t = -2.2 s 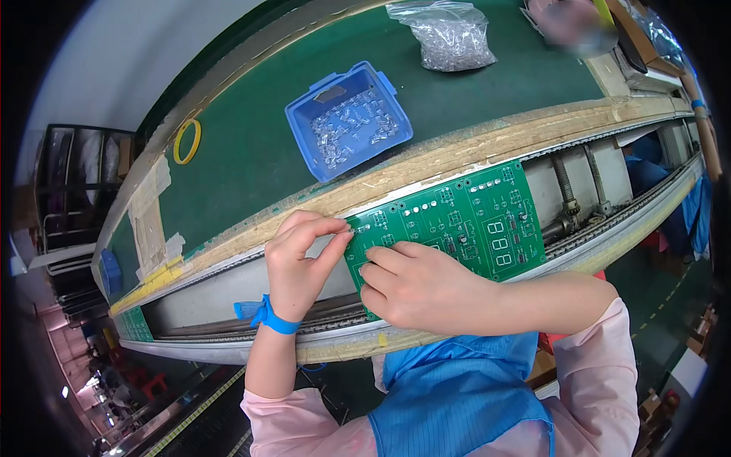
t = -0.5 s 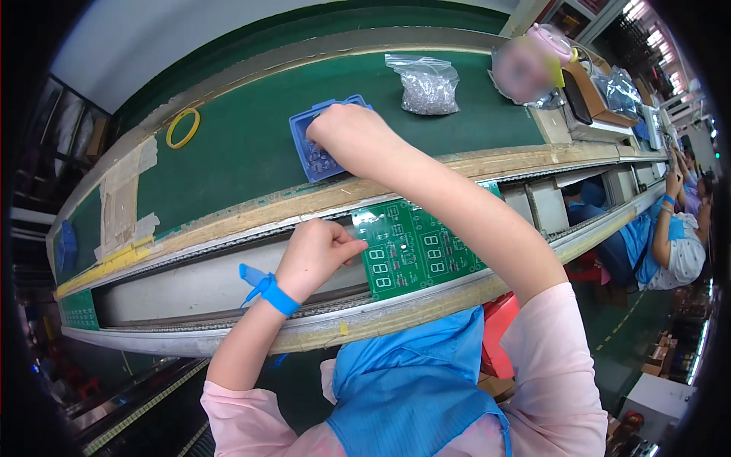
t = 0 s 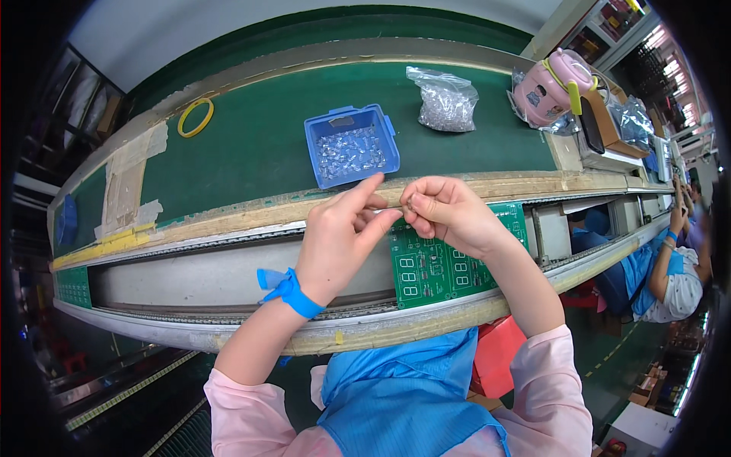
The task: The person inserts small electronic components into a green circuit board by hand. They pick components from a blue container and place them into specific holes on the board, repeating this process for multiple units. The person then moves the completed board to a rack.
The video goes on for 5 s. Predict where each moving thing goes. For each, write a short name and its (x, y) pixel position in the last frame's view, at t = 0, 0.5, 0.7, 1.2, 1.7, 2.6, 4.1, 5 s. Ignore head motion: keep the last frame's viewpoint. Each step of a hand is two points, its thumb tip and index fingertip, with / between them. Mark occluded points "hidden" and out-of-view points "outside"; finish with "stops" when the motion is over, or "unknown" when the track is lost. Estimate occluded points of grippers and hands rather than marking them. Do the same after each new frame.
left hand: (389, 216)/(381, 184) (390, 227)/(389, 202) (389, 229)/(389, 204) (388, 232)/(392, 209) (372, 214)/(375, 197) (372, 224)/(386, 207) (373, 236)/(395, 210) (372, 234)/(383, 222)
right hand: (410, 195)/(398, 203) (398, 217)/(386, 217) (398, 219)/(384, 219) (397, 226)/(386, 230) (418, 194)/(406, 199) (417, 176)/(404, 173) (408, 182)/(396, 182) (406, 184)/(394, 184)

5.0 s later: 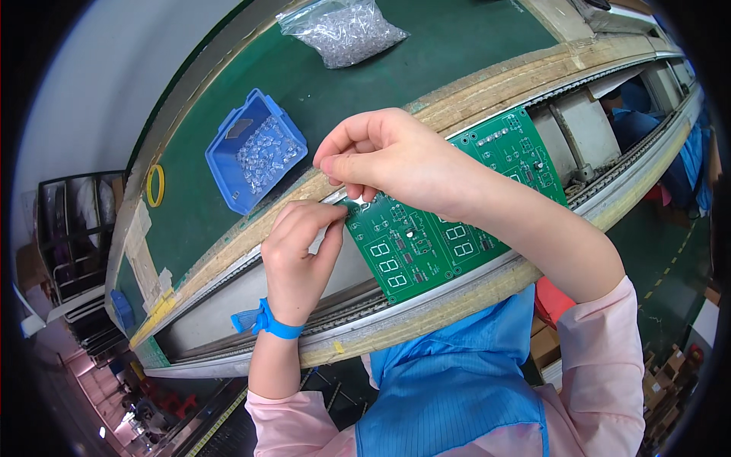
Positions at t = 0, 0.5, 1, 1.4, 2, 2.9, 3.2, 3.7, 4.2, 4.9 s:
green circuit board: (456, 215) (456, 215) (456, 215) (456, 215) (456, 215) (456, 215) (456, 215) (456, 215) (468, 193) (642, 118)
left hand: (337, 226)/(339, 211) (339, 223)/(338, 200) (347, 219)/(349, 195) (350, 216)/(350, 197) (352, 216)/(331, 171) (352, 214)/(332, 169) (352, 214)/(334, 169) (347, 221)/(328, 164) (326, 218)/(321, 171) (322, 206)/(314, 163)
right hand: (324, 167)/(318, 169) (331, 163)/(323, 167) (358, 172)/(355, 173) (366, 170)/(360, 165) (381, 200)/(353, 175) (382, 196)/(357, 173) (382, 201)/(360, 178) (378, 209)/(350, 186) (392, 291)/(389, 237) (577, 124)/(586, 123)

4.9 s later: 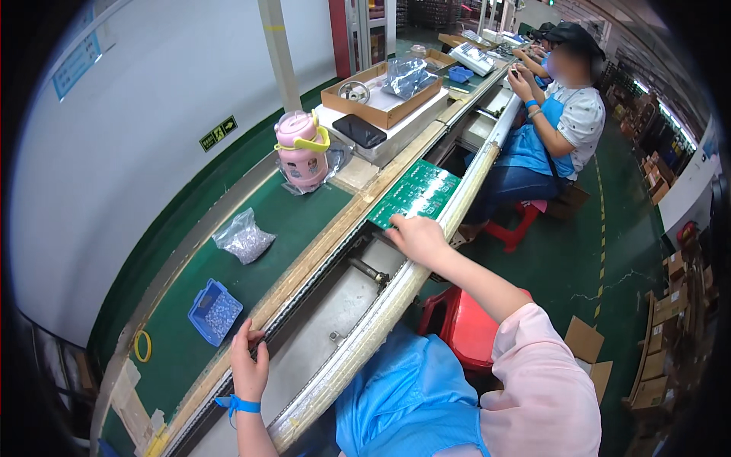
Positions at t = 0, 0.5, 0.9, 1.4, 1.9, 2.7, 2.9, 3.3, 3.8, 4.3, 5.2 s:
green circuit board: (416, 195) (448, 154) (440, 153) (440, 153) (440, 153) (440, 153) (440, 153) (440, 153) (440, 153) hidden hidden
green circuit board: hidden hidden hidden hidden outside (269, 380) (283, 362) (291, 363) stops
left hand: (260, 346)/(248, 319) (260, 346)/(248, 321) (274, 346)/(264, 322) outside outside (350, 379)/(332, 363) (327, 355)/(322, 340) (225, 317)/(218, 309) (206, 322)/(191, 305) (218, 319)/(215, 311) (211, 309)/(211, 304)
right hand: (389, 232)/(397, 226) (431, 178)/(436, 170) (405, 229)/(406, 227) (388, 297)/(377, 285) (379, 300)/(366, 299) (290, 296)/(278, 293) (279, 290)/(270, 279) (296, 294)/(293, 293) (297, 304)/(288, 299) (297, 310)/(286, 306) (299, 307)/(281, 304)

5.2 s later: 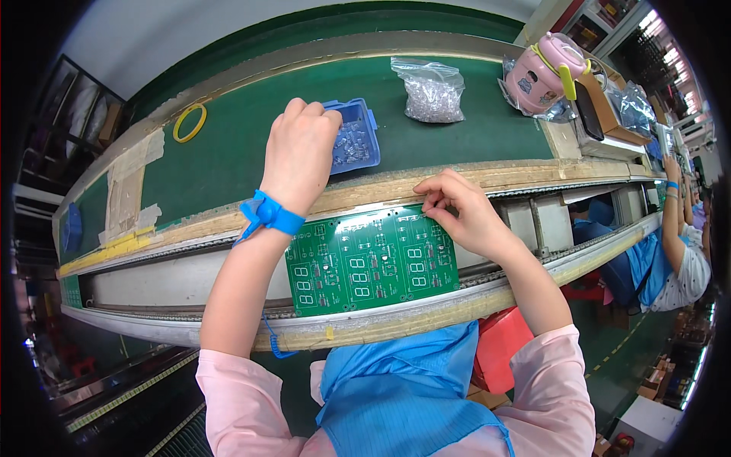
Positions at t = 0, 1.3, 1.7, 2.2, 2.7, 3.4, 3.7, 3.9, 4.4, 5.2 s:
left hand: (327, 132)/(331, 126) (385, 213)/(390, 207) (388, 215)/(390, 201) (387, 219)/(390, 207) (390, 220)/(392, 210) (391, 221)/(390, 210) (389, 222)/(391, 211) (386, 223)/(389, 213) (391, 224)/(396, 213) (323, 155)/(327, 141)
right hand: (431, 209)/(419, 193) (431, 212)/(411, 181) (427, 217)/(406, 191) (390, 149)/(378, 134) (318, 151)/(318, 149) (348, 141)/(345, 136) (417, 161)/(410, 158) (416, 170)/(409, 168) (418, 173)/(408, 169) (412, 194)/(403, 190)

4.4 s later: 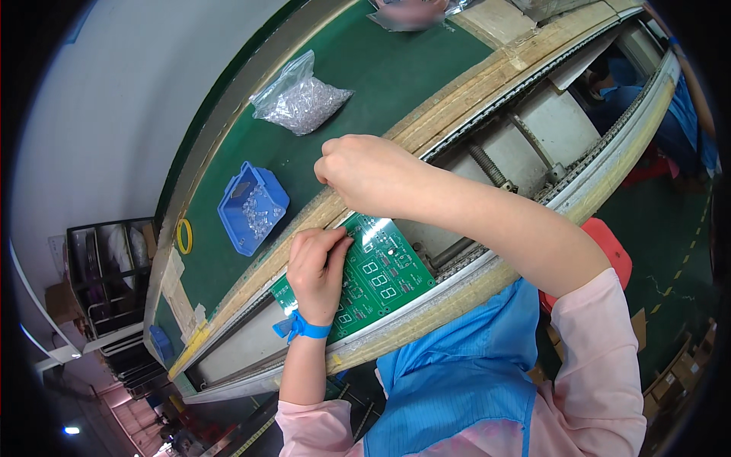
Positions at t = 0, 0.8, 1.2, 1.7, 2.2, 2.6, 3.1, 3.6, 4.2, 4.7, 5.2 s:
left hand: (349, 241)/(342, 233) (265, 215)/(262, 202) (272, 205)/(278, 203) (270, 198)/(272, 198) (268, 194)/(268, 190) (273, 200)/(271, 199) (272, 198)/(274, 193) (265, 221)/(264, 211) (329, 251)/(329, 236) (333, 249)/(331, 240) (337, 245)/(331, 234)
right hand: (345, 179)/(337, 179) (339, 212)/(333, 211) (349, 218)/(343, 216) (357, 214)/(355, 211) (358, 217)/(341, 206) (367, 220)/(336, 211) (365, 221)/(334, 210) (371, 227)/(339, 214) (267, 208)/(264, 207) (266, 217)/(261, 214) (259, 218)/(257, 215)

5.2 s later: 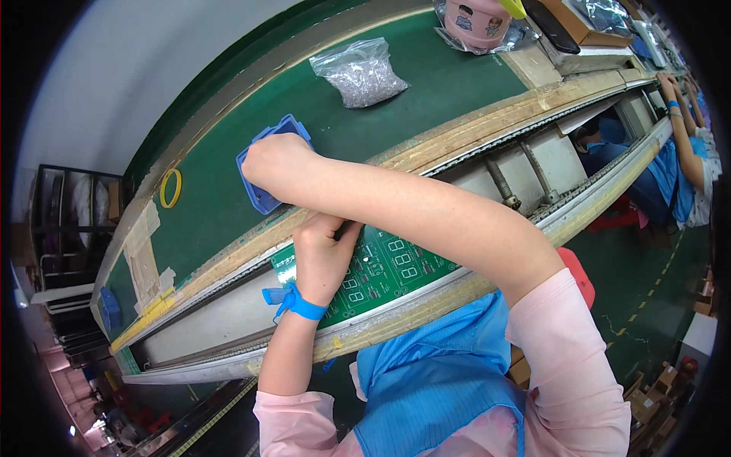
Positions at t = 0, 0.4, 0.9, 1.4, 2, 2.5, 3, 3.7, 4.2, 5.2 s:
green circuit board: (363, 266) (363, 266) (363, 266) (372, 252) (375, 257) stops
blue plastic bin of LEDs: (276, 165) (276, 165) (276, 165) (276, 165) (276, 165) (276, 165) (288, 154) (275, 162) stops
left hand: (356, 222)/(353, 210) (364, 220)/(368, 211) (369, 223)/(370, 201) (344, 239)/(311, 201) (297, 174)/(293, 168) (292, 170)/(294, 171) (301, 162)/(294, 163) (326, 242)/(330, 230) (331, 245)/(333, 236) (342, 238)/(341, 227)
right hand: (274, 179)/(271, 176) (315, 159)/(312, 155) (392, 165)/(387, 159) (385, 173)/(374, 168) (395, 187)/(393, 172) (386, 197)/(385, 183) (379, 220)/(374, 212) (376, 221)/(370, 217) (368, 213)/(352, 204) (289, 182)/(285, 177)

